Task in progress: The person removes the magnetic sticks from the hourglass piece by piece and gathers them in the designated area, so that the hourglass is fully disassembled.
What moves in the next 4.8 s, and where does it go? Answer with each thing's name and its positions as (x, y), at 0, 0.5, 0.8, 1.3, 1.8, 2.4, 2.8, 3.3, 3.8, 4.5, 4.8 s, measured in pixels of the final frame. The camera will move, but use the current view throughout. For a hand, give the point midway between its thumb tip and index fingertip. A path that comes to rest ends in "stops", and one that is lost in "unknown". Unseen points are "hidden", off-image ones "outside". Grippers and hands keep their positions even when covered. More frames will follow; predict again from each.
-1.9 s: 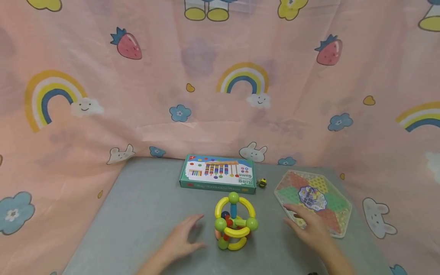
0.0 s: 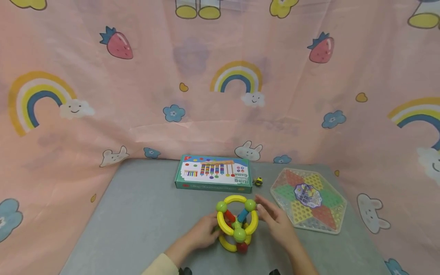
yellow curved magnetic stick: (223, 225) (222, 219) (222, 220) (222, 219) (222, 219) (222, 219) (221, 220) (222, 224) (216, 225) (184, 215) (176, 224)
left hand: (232, 227) (224, 215) (212, 201) (231, 212) (234, 214) (233, 216) (233, 218) (235, 222) (230, 221) (194, 213) (187, 222)

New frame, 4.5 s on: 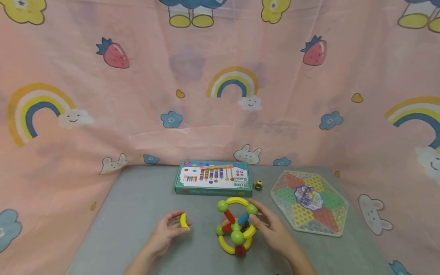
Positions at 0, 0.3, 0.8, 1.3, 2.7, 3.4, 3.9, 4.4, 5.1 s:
yellow curved magnetic stick: (184, 221) (176, 229) (170, 234) (164, 233) stops
green magnetic ball: (223, 206) (223, 206) (223, 206) (223, 206) (222, 206) (222, 206) (212, 200) (192, 197) (185, 204)
left hand: (194, 218) (187, 227) (183, 233) (178, 232) (235, 205) (235, 205) (223, 197) (202, 195) (194, 202)

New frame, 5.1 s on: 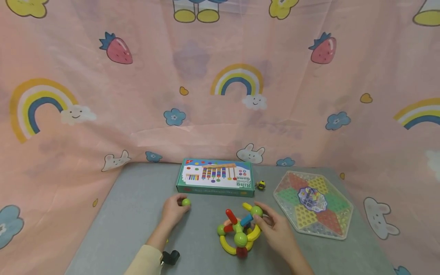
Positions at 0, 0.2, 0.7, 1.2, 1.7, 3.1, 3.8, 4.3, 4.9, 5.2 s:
yellow curved magnetic stick: (247, 205) (247, 205) (247, 205) (245, 206) (238, 203) (231, 208) (233, 207) (232, 209) (226, 219) (224, 221)
green magnetic ball: (256, 212) (256, 212) (256, 212) (256, 211) (252, 205) (242, 201) (241, 205) stops
yellow curved magnetic stick: (255, 233) (255, 233) (255, 233) (256, 233) (258, 228) (257, 206) stops
left hand: (195, 201) (194, 200) (222, 211) (233, 235) (237, 240) (245, 252) (245, 208) (245, 206) (242, 205) (241, 206)
right hand: (259, 206) (259, 206) (260, 205) (260, 204) (260, 203) (252, 197) (263, 194) (262, 196) (259, 197) (259, 198)

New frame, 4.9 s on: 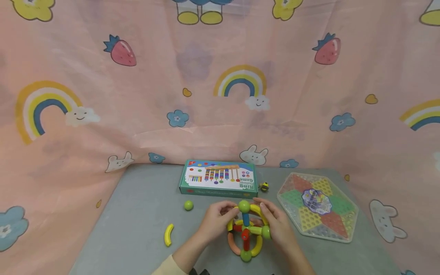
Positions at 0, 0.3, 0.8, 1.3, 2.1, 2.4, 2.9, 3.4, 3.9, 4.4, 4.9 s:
yellow curved magnetic stick: (230, 222) (228, 223) (225, 224) (212, 221) (178, 228) (174, 235) stops
green magnetic ball: (244, 206) (244, 206) (244, 206) (244, 206) (244, 206) (244, 206) (244, 206) (244, 206) (244, 206) (241, 211) (242, 215)
left hand: (245, 207) (245, 208) (236, 206) (224, 218) (191, 228) (187, 235) (190, 227) (232, 227) (243, 236) (247, 239) (250, 242)
right hand: (263, 199) (262, 200) (264, 201) (261, 204) (259, 205) (260, 205) (261, 205) (263, 208) (263, 209) (265, 206) (267, 205)

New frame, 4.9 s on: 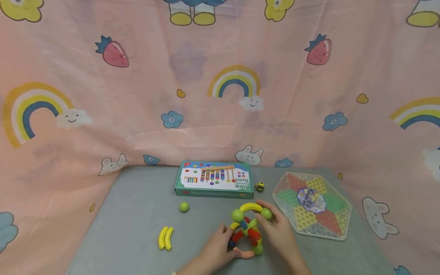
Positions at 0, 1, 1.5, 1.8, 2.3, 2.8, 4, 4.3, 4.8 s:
green magnetic ball: (237, 215) (238, 217) (233, 212) (223, 206) (199, 202) (196, 206) stops
yellow curved magnetic stick: (251, 206) (251, 207) (251, 207) (251, 207) (251, 207) (251, 207) (250, 207) (249, 206) (239, 207)
left hand: (246, 242) (251, 216) (248, 210) (235, 204) (209, 201) (206, 205) (240, 242) (241, 244) (245, 252)

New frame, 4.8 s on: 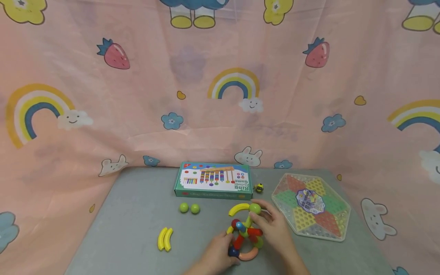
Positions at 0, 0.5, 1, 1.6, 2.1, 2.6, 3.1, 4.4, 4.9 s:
yellow curved magnetic stick: (238, 208) (235, 211) (235, 211) (235, 213) (237, 215) (234, 218) (216, 214) (173, 237) hidden
left hand: (244, 253) (251, 251) (238, 229) (246, 214) (250, 216) (246, 218) (230, 214) (184, 239) (210, 235)

